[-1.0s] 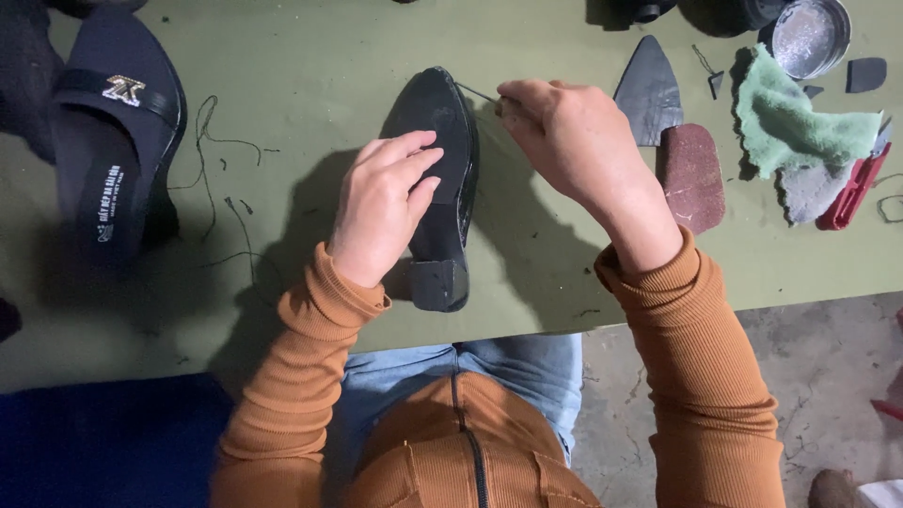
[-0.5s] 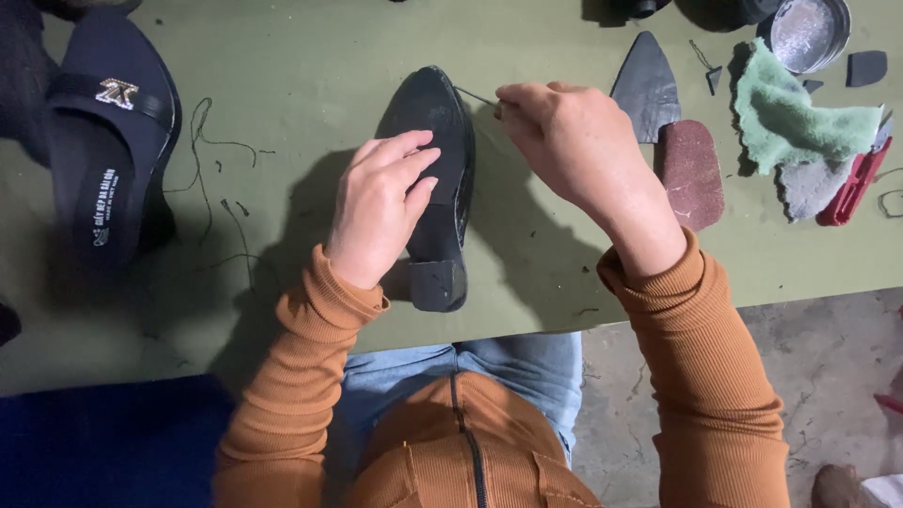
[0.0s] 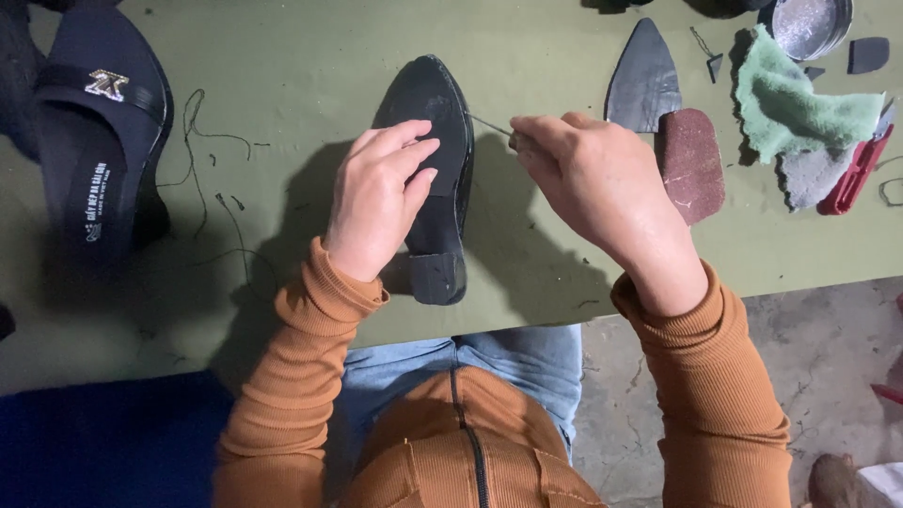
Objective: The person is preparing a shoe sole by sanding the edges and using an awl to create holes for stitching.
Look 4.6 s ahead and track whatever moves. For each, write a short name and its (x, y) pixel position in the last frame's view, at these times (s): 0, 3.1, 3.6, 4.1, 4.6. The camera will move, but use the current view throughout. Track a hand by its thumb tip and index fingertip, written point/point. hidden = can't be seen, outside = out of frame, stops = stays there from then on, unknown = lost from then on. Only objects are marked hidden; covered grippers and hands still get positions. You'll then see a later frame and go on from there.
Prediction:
awl with wooden handle: (519, 141) hidden (553, 169) (537, 184) (531, 194)
black block-heeled shoe: (436, 176) (375, 187) (414, 185) (431, 179) (435, 179)
left hand: (429, 165)/(437, 143) (315, 250)/(315, 223) (409, 162)/(416, 133) (419, 155)/(426, 106) (418, 154)/(426, 107)
right hand: (522, 149)/(519, 125) (374, 18)/(391, 9) (568, 155)/(602, 166) (547, 190)/(561, 187) (536, 205)/(546, 201)

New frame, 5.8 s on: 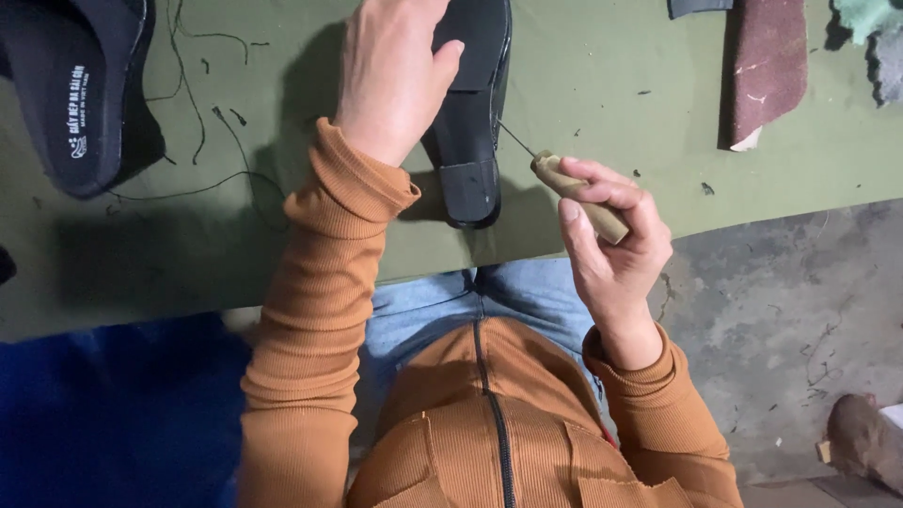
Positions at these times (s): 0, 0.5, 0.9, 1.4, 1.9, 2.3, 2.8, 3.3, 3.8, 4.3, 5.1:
awl with wooden handle: (567, 186) (577, 186) (583, 196) (597, 213) (608, 235) (608, 252) (617, 248) (640, 230) outside outside (650, 76)
left hand: (448, 41)/(431, 30) (452, 38)/(437, 30) (449, 40)/(436, 24) (452, 40)/(432, 39) (458, 97)/(464, 60) (446, 67)/(447, 79) (439, 39)/(470, 36) (438, 60)/(466, 65) (428, 44)/(443, 41) (439, 54)/(446, 27) (443, 61)/(455, 16)
right hand: (571, 202)/(582, 199) (577, 203)/(592, 199) (585, 208)/(596, 205) (600, 230)/(611, 222) (616, 248)/(630, 243) (618, 268)/(631, 260) (625, 259)/(643, 256) (651, 239)/(665, 241) outside outside (674, 74)/(695, 71)

